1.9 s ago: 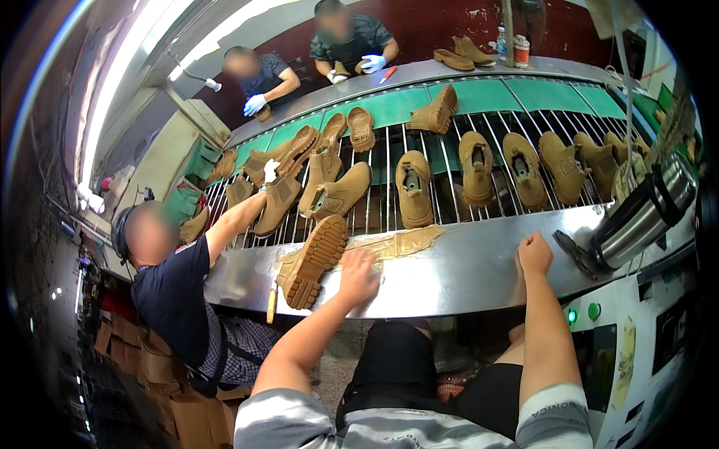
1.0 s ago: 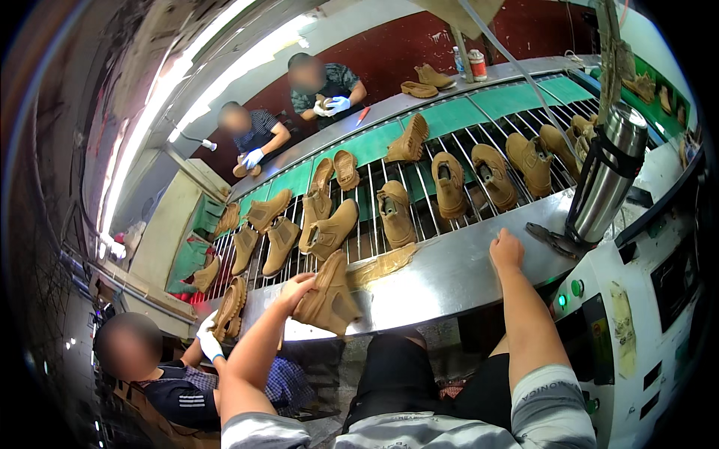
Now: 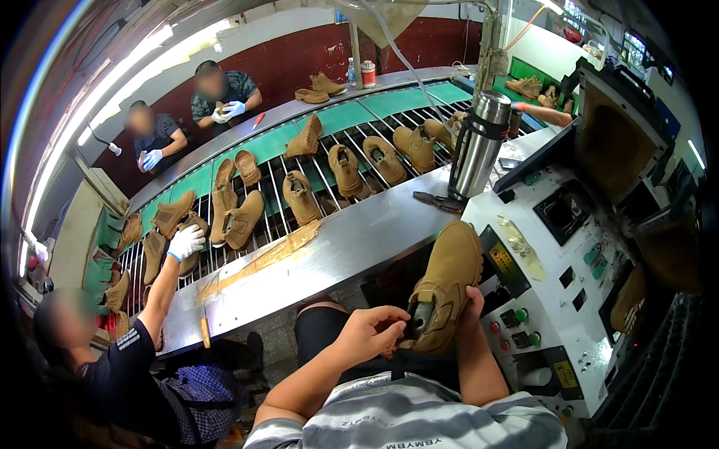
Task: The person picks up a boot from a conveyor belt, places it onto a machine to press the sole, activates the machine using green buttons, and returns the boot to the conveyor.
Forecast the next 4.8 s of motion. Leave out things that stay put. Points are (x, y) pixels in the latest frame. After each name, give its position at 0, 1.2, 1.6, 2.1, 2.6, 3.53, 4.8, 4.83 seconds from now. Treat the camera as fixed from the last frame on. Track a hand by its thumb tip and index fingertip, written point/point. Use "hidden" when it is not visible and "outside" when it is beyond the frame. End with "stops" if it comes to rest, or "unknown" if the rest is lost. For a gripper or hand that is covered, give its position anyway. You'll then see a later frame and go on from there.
tan suede ankle boot: (445, 287) (433, 306) (456, 301) (525, 262) (577, 204) (572, 202) stops
left hand: (402, 326)/(404, 323) (394, 343)/(394, 313) (415, 343)/(420, 302) (426, 312)/(432, 309) (346, 266)/(342, 263) (346, 258)/(342, 259) stops
right hand: (471, 286)/(440, 272) (447, 314)/(457, 270) (475, 308)/(464, 275) (540, 265)/(562, 240) (582, 182)/(603, 187) (556, 204)/(573, 201) (568, 239)/(579, 228) (572, 247)/(582, 237)

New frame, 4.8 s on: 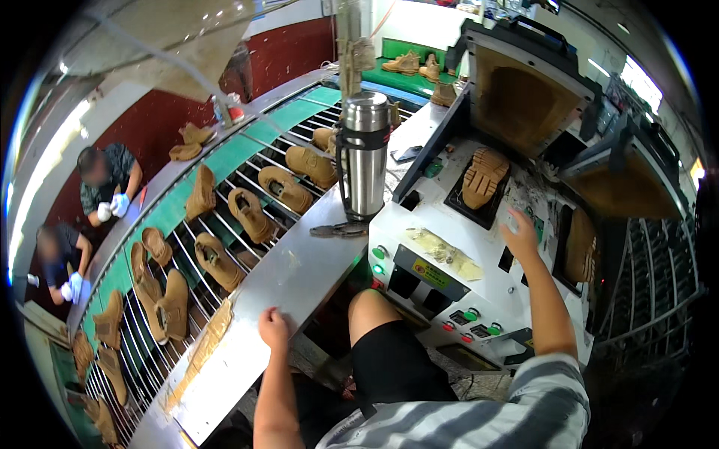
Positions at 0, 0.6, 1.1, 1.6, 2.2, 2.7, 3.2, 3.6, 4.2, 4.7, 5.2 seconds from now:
tan suede ankle boot: (581, 246) (580, 244) (607, 258) (533, 287) (199, 337) (202, 284) (199, 275) (200, 273) (203, 279) stops
tan suede ankle boot: (200, 194) (200, 194) (200, 194) (200, 194) (200, 194) (200, 194) (204, 195) (200, 196) (329, 287) (514, 304) (604, 250)
left hand: (274, 312)/(274, 311) (343, 279)/(350, 277) (266, 344)/(269, 342) (413, 372)/(401, 326) (198, 360)/(195, 350) (222, 297)/(202, 299) (222, 295)/(196, 293) (224, 294)/(199, 289) (298, 341)/(307, 352) (456, 335)/(464, 316) (404, 324)/(407, 325)
right hand: (502, 226)/(511, 210) (574, 253)/(588, 243) (581, 278)/(607, 274) (489, 321)/(496, 299) (341, 386)/(331, 369) (255, 218)/(253, 204) (207, 190)/(211, 193) (215, 179)/(216, 185) (389, 341)/(377, 293) (515, 370)/(532, 331) (605, 265)/(613, 255)

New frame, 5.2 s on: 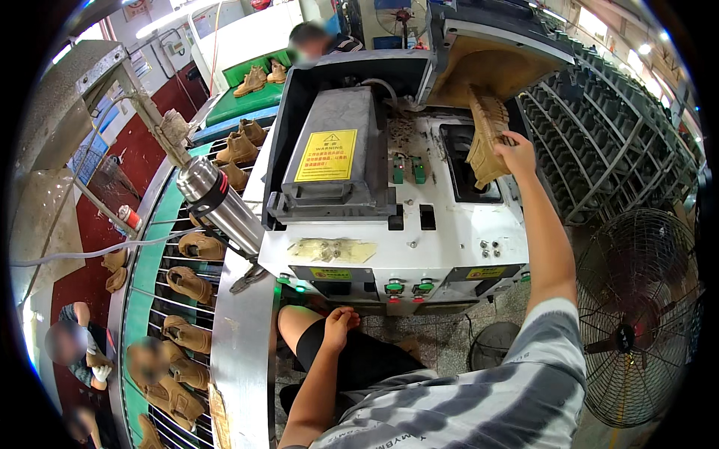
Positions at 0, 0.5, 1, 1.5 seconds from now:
tan suede ankle boot: (488, 138) (471, 152) stops
left hand: (347, 311)/(352, 310) (346, 311)/(351, 308) (358, 312)/(362, 310) (432, 293)/(431, 294)
right hand: (499, 150)/(504, 136) (473, 160)/(481, 148) (474, 173)/(485, 160) (530, 273)/(529, 279)

